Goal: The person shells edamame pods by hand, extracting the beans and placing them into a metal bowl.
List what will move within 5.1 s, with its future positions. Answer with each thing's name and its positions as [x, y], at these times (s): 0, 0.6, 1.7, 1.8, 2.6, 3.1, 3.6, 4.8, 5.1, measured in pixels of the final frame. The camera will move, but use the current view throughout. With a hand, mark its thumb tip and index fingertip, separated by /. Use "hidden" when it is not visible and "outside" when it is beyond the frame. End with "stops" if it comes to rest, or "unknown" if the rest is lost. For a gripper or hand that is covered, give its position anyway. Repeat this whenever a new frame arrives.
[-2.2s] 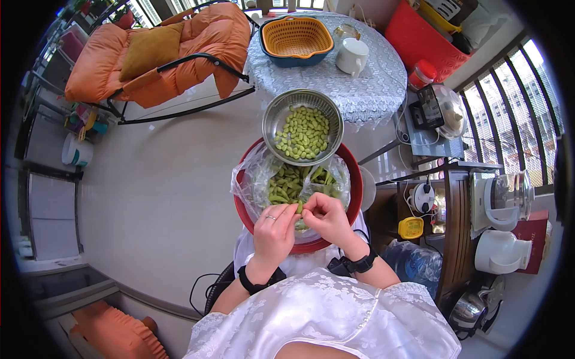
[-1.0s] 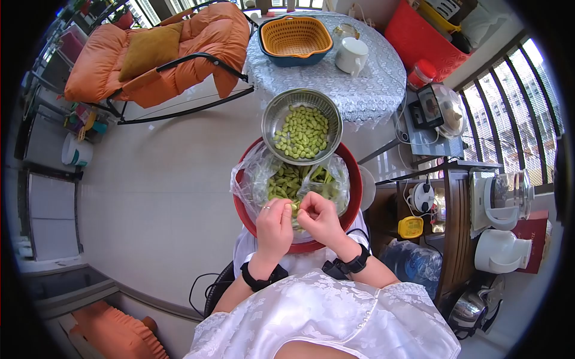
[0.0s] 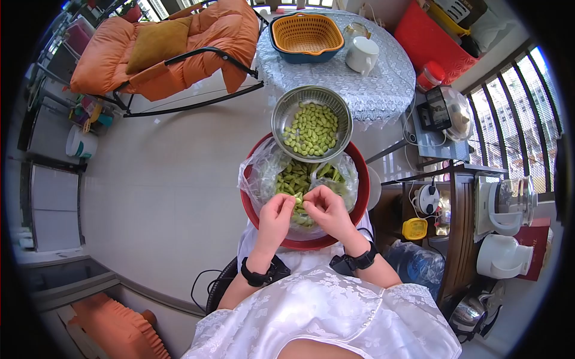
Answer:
green edamame pod: [298, 199] [304, 199] [324, 207] [355, 188] hidden hidden hidden hidden hidden
green edamame pod: hidden hidden hidden hidden hidden hidden [298, 201] [309, 203] [309, 204]
left hand: [292, 198]/[294, 203] [293, 199]/[292, 201] [308, 207]/[308, 205] [300, 203]/[299, 198] [295, 214]/[297, 210] [300, 201]/[299, 199] [285, 190]/[287, 188] [304, 208]/[304, 201] [305, 210]/[305, 202]
right hand: [305, 205]/[308, 201] [307, 202]/[311, 196] [335, 207]/[337, 204] [363, 191]/[365, 188] [395, 188]/[398, 185] [372, 184]/[377, 177] [308, 211]/[309, 202] [314, 204]/[312, 202] [315, 204]/[313, 204]

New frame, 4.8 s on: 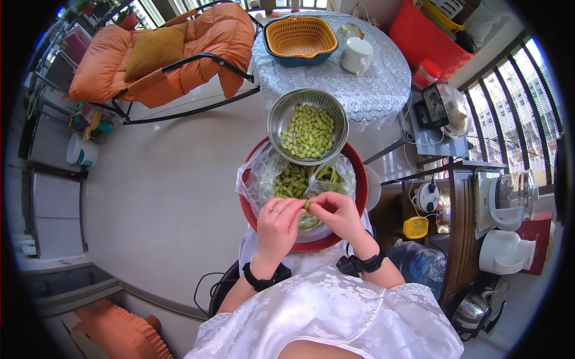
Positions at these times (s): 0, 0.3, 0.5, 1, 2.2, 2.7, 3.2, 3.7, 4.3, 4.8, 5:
right hand: [312, 206]/[310, 204] [312, 206]/[311, 206] [310, 209]/[311, 210] [301, 217]/[306, 216] [310, 210]/[307, 213] [308, 208]/[310, 212] [309, 205]/[308, 205] [308, 208]/[307, 207] [307, 210]/[310, 210] stops

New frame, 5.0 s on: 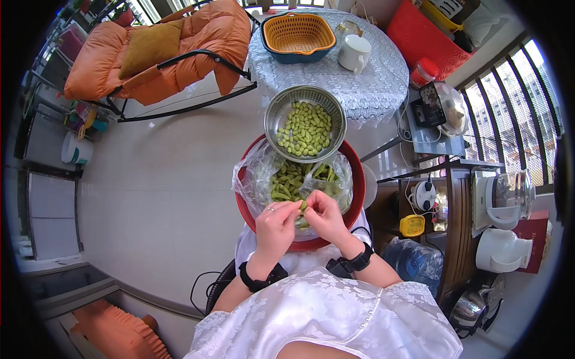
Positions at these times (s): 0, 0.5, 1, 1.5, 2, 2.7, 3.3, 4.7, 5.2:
green edamame pod: [303, 206] [300, 199] [297, 202] [298, 202] [298, 204] [298, 207] [300, 207] [290, 203] [295, 202]
left hand: [296, 211]/[298, 202] [294, 204]/[294, 199] [291, 201]/[293, 198] [291, 199]/[294, 198] [288, 202]/[287, 202] [292, 207]/[291, 207] [294, 206]/[293, 206] [285, 198]/[289, 195] [285, 198]/[286, 194]
right hand: [303, 209]/[307, 209] [302, 203]/[303, 204] [299, 204]/[302, 206] [301, 200]/[304, 206] [299, 208]/[297, 197] [300, 210]/[301, 205] [301, 210]/[302, 204] [294, 210]/[292, 200] [295, 207]/[296, 199]

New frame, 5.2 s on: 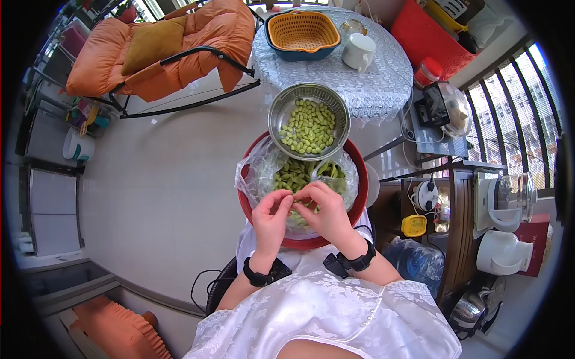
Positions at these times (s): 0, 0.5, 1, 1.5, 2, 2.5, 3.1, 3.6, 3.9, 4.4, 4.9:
green edamame pod: [297, 200] [312, 180] [315, 174] [363, 187] [386, 181] hidden hidden hidden hidden hidden hidden
left hand: [288, 196]/[289, 192] [284, 194]/[286, 190] [283, 199]/[283, 193] [304, 207]/[302, 199] [307, 207]/[307, 200] [309, 209]/[305, 201] [310, 213]/[308, 203] [306, 213]/[304, 207] stops
right hand: [298, 205]/[299, 197] [311, 187]/[314, 181] [316, 180]/[316, 166] [365, 191]/[366, 186] [385, 184]/[389, 178] [327, 207]/[328, 201] [316, 207]/[315, 205] [316, 209]/[315, 206] [316, 210]/[314, 206] [311, 208]/[311, 207] [310, 208]/[310, 207]

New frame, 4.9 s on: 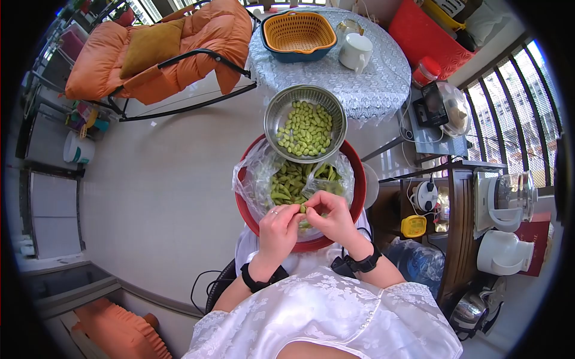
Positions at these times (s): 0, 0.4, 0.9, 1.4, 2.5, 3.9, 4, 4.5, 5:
green edamame pod: [303, 208] [299, 206] [298, 203] [296, 201] [296, 203] [351, 183] [372, 175] hidden hidden
left hand: [300, 215]/[298, 209] [297, 212]/[297, 205] [292, 205]/[297, 206] [292, 207]/[292, 203] [292, 209]/[292, 206] [280, 197]/[281, 191] [275, 194]/[278, 188] [270, 191]/[275, 181] [273, 192]/[275, 187]
right hand: [306, 211]/[307, 209] [305, 207]/[304, 205] [306, 204]/[306, 197] [303, 208]/[304, 201] [302, 210]/[301, 200] [357, 185]/[357, 181] [377, 177]/[377, 173] [391, 183]/[394, 177] [371, 182]/[372, 177]

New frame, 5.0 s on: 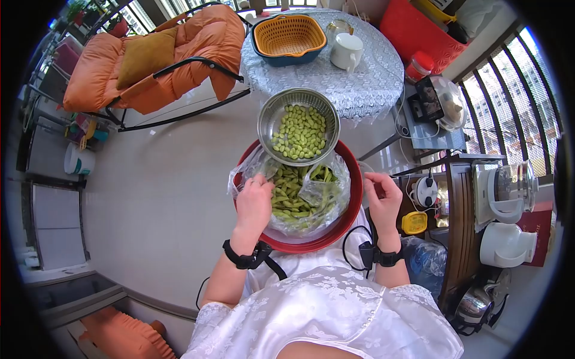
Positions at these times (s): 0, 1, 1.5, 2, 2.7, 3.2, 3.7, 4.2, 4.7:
green edamame pod: hidden [293, 197] [298, 203] [300, 209] [296, 213] [291, 204] [296, 202] stops
left hand: [270, 196]/[271, 190] [281, 199]/[282, 188] [294, 207]/[294, 199] [295, 212]/[296, 205] [286, 208]/[297, 220] [284, 203]/[295, 211] [296, 212]/[291, 202] stops
right hand: [366, 181]/[367, 176] [305, 204]/[306, 199] [305, 208]/[307, 208] [306, 212]/[308, 215] [310, 217]/[306, 223] [303, 204]/[297, 200] [301, 204]/[300, 202] [302, 207]/[301, 206] [302, 206]/[302, 207]

